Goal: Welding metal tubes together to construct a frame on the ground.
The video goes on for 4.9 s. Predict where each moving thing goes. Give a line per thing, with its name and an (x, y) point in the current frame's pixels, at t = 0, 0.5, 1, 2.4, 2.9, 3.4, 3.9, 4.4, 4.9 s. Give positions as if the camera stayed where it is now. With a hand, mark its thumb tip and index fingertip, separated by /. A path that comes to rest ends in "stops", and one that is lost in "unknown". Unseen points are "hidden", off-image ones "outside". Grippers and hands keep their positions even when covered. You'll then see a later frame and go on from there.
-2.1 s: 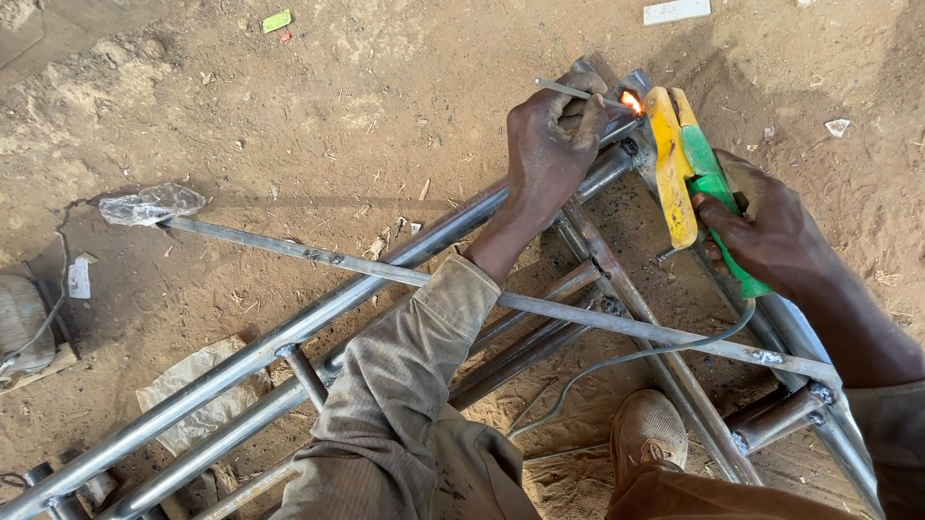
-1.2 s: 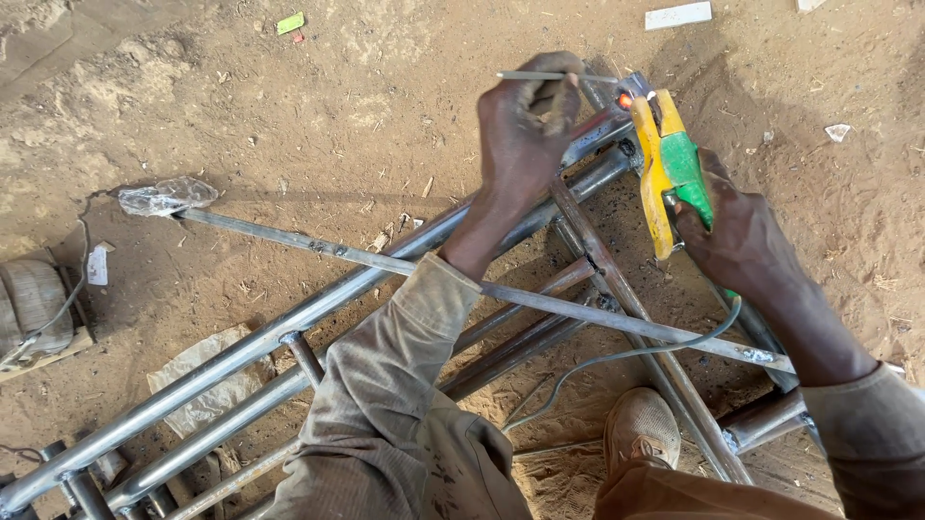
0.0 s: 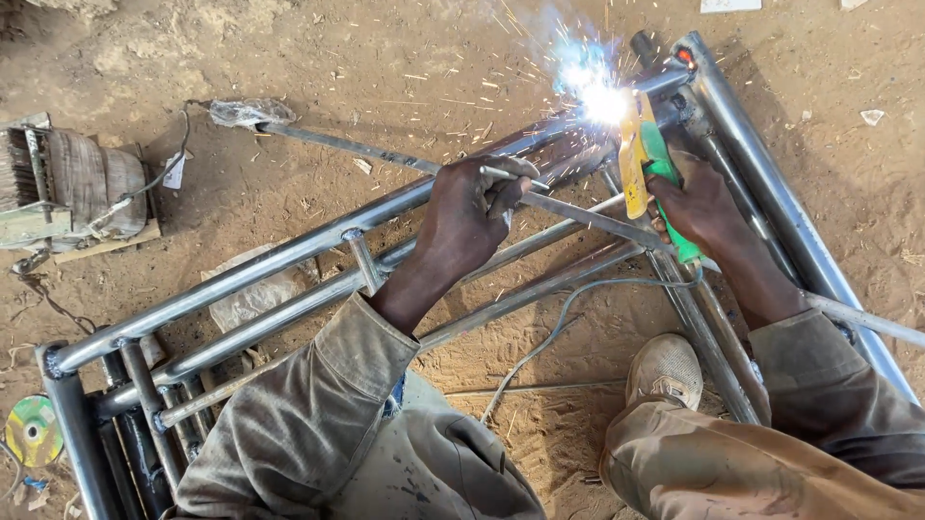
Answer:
yellow and green electrode holder: (650, 166) (636, 166) (645, 172) (638, 157) (814, 225) (822, 217) (745, 262) (718, 276) (714, 277)
grey welding electrode: (509, 176) (579, 258) (665, 405) (618, 355) (546, 168) (718, 206) (582, 64) (548, 108) (546, 137)
left hand: (523, 182)/(538, 177) (568, 266)/(579, 258) (607, 383)/(606, 383) (576, 341)/(581, 355) (565, 163)/(573, 173) (684, 240)/(676, 244) (572, 111)/(587, 131) (530, 97)/(540, 92) (552, 149)/(572, 116)
right hand: (656, 179)/(654, 175) (643, 184)/(640, 168) (644, 181)/(647, 149) (620, 164)/(653, 175) (825, 236)/(785, 231) (788, 226)/(787, 239) (748, 259)/(712, 275) (706, 292)/(683, 282) (704, 299)/(682, 300)

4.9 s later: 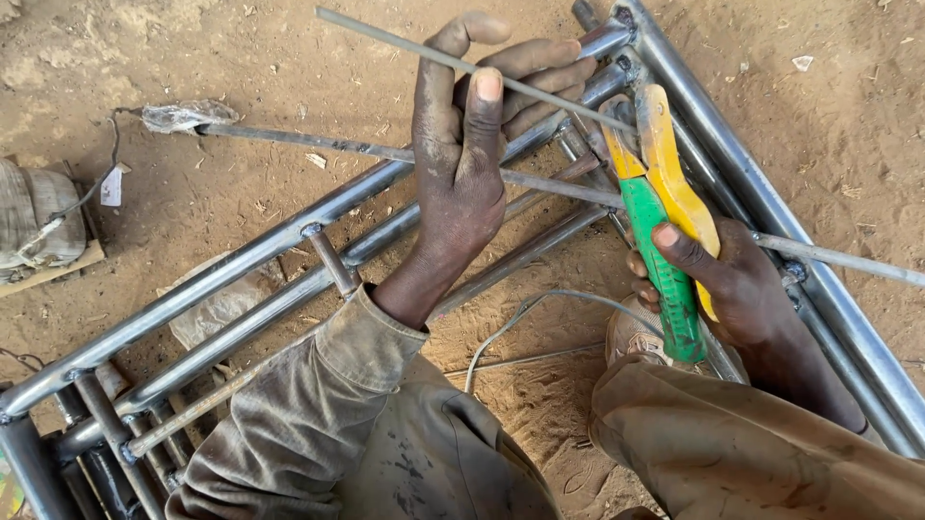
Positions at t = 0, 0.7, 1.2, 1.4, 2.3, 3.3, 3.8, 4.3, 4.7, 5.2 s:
yellow and green electrode holder: (665, 214) (646, 226) (717, 192) (724, 192) (704, 219) hidden hidden (887, 270) (830, 189) (820, 191)
grey welding electrode: (477, 71) (519, 115) (545, 100) (545, 95) (581, 119) hidden hidden (852, 85) (769, 56) (760, 69)
thin rusty filler rod: (528, 358) (528, 358) (528, 358) (528, 358) (528, 358) (528, 358) (566, 313) (604, 268) (586, 36) outside
left hand: (483, 79)/(501, 49) (443, 79)/(452, 78) (523, 108)/(518, 92) (517, 103)/(514, 82) (491, 115)/(486, 100) (548, 331)/(539, 338) (540, 350)/(537, 354) (572, 297)/(565, 288) (526, 108)/(533, 72) outside
right hand: (658, 235)/(638, 243) (642, 284)/(653, 243) (708, 209)/(679, 202) (713, 213)/(684, 204) (711, 244)/(713, 262) unknown

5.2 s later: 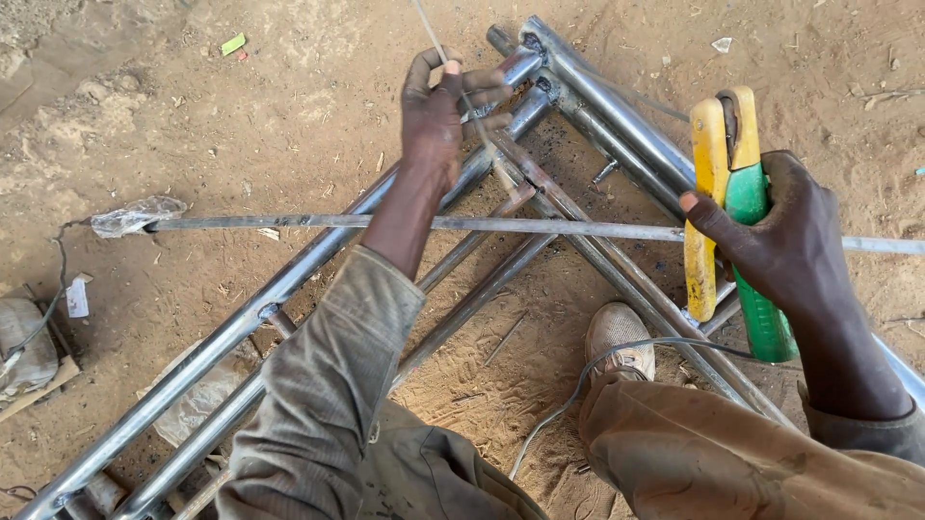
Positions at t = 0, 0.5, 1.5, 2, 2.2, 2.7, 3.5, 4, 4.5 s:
yellow and green electrode holder: (731, 209) (724, 184) (664, 162) (679, 157) (676, 158) (676, 149) (681, 138) stops
grey welding electrode: (647, 100) (640, 78) (585, 66) (604, 57) (596, 67) (586, 60) stops
thin rusty filler rod: (462, 90) (532, 92) (520, 160) (534, 149) (539, 146) (565, 132) (578, 146) stops
left hand: (458, 57)/(460, 55) (491, 81)/(499, 68) (538, 144)/(534, 119) (555, 146)/(545, 100) (562, 142)/(552, 100) (579, 125)/(561, 87) (602, 132)/(602, 122) stops
right hand: (686, 199)/(752, 211) (676, 178)/(727, 179) (623, 155)/(670, 147) (635, 141)/(687, 150) (631, 146)/(676, 143) (629, 137)/(678, 135) (630, 126)/(686, 133) (631, 125)/(683, 134) (628, 122)/(678, 130)

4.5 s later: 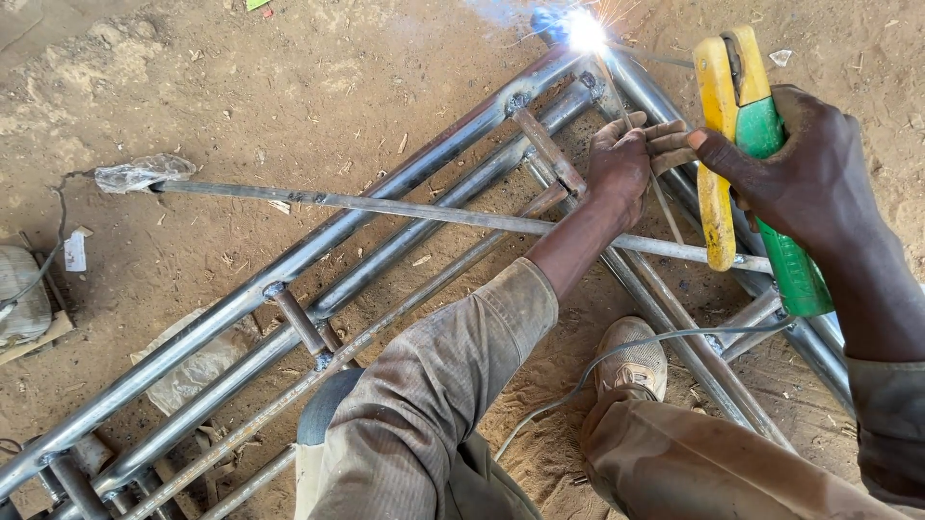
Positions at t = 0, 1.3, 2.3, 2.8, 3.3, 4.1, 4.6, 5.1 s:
yellow and green electrode holder: (747, 156) (757, 162) (740, 160) (742, 168) (739, 170) (732, 173) (728, 176) (721, 178)
grey welding electrode: (653, 55) (663, 60) (654, 60) (660, 67) (661, 72) (660, 71) (657, 79) (654, 80)
thin rusty filler rod: (643, 152) (632, 155) (615, 150) (612, 153) stops
left hand: (642, 132)/(646, 121) (637, 132)/(637, 118) (615, 137)/(624, 125) (608, 124)/(619, 125) (609, 123)/(621, 128) (608, 123)/(618, 122) (608, 136)/(620, 128) (607, 133)/(617, 123)
right hand: (692, 132)/(746, 147) (710, 131)/(749, 157) (692, 133)/(736, 157) (694, 137)/(732, 155) (691, 145)/(738, 163) (685, 145)/(736, 162) (680, 149)/(727, 167) (673, 156)/(721, 165)

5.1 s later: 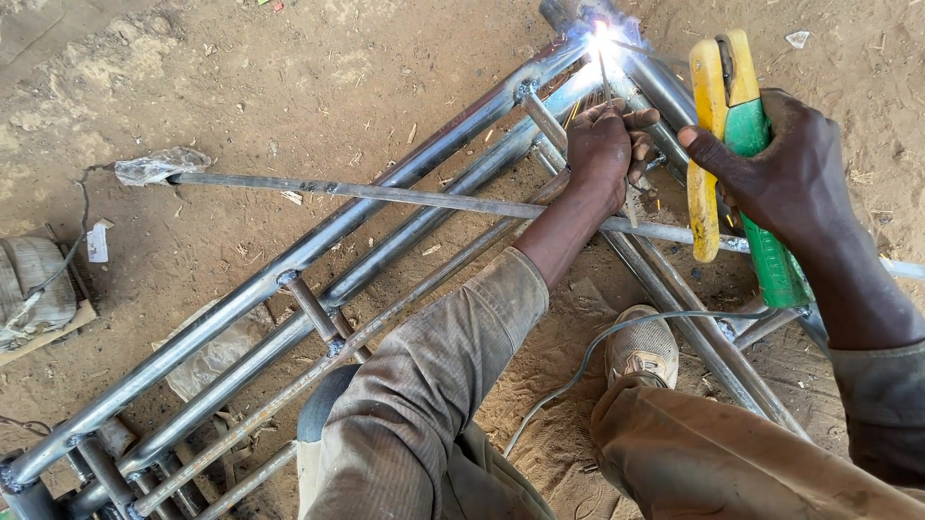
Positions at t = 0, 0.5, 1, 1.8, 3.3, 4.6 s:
yellow and green electrode holder: (734, 156) (731, 156) (720, 159) (720, 139) (707, 140) (695, 138)
grey welding electrode: (665, 58) (662, 56) (651, 58) (653, 38) (636, 38) hidden
thin rusty filler rod: (617, 139) (617, 138) (614, 137) (611, 142) (599, 139) (598, 139)
left hand: (618, 116)/(628, 106) (615, 112)/(624, 107) (614, 117)/(624, 108) (609, 118)/(619, 111) (597, 110)/(606, 118) (599, 125)/(612, 118)
right hand: (684, 134)/(734, 144) (682, 134)/(739, 144) (669, 140)/(723, 143) (669, 113)/(729, 123) (656, 113)/(716, 127) (646, 108)/(713, 130)

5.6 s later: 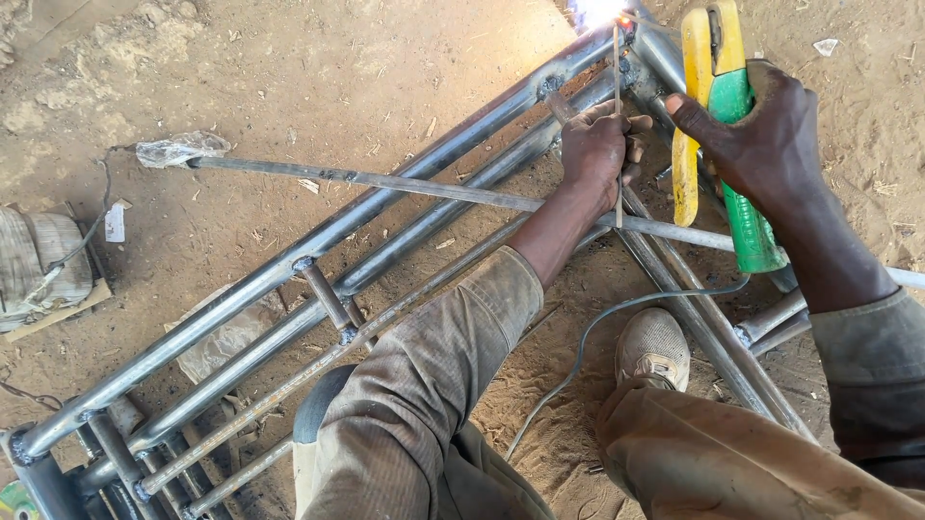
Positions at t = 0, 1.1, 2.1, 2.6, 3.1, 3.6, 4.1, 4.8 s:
yellow and green electrode holder: (720, 130) (722, 133) (727, 135) (733, 140) (729, 141) (734, 145) (732, 149) (729, 151)
right hand: (670, 98)/(722, 118) (673, 103)/(731, 126) (678, 105)/(736, 128) (686, 110)/(745, 134) (679, 108)/(735, 135) (683, 115)/(740, 134) (683, 119)/(741, 140) (677, 119)/(730, 132)

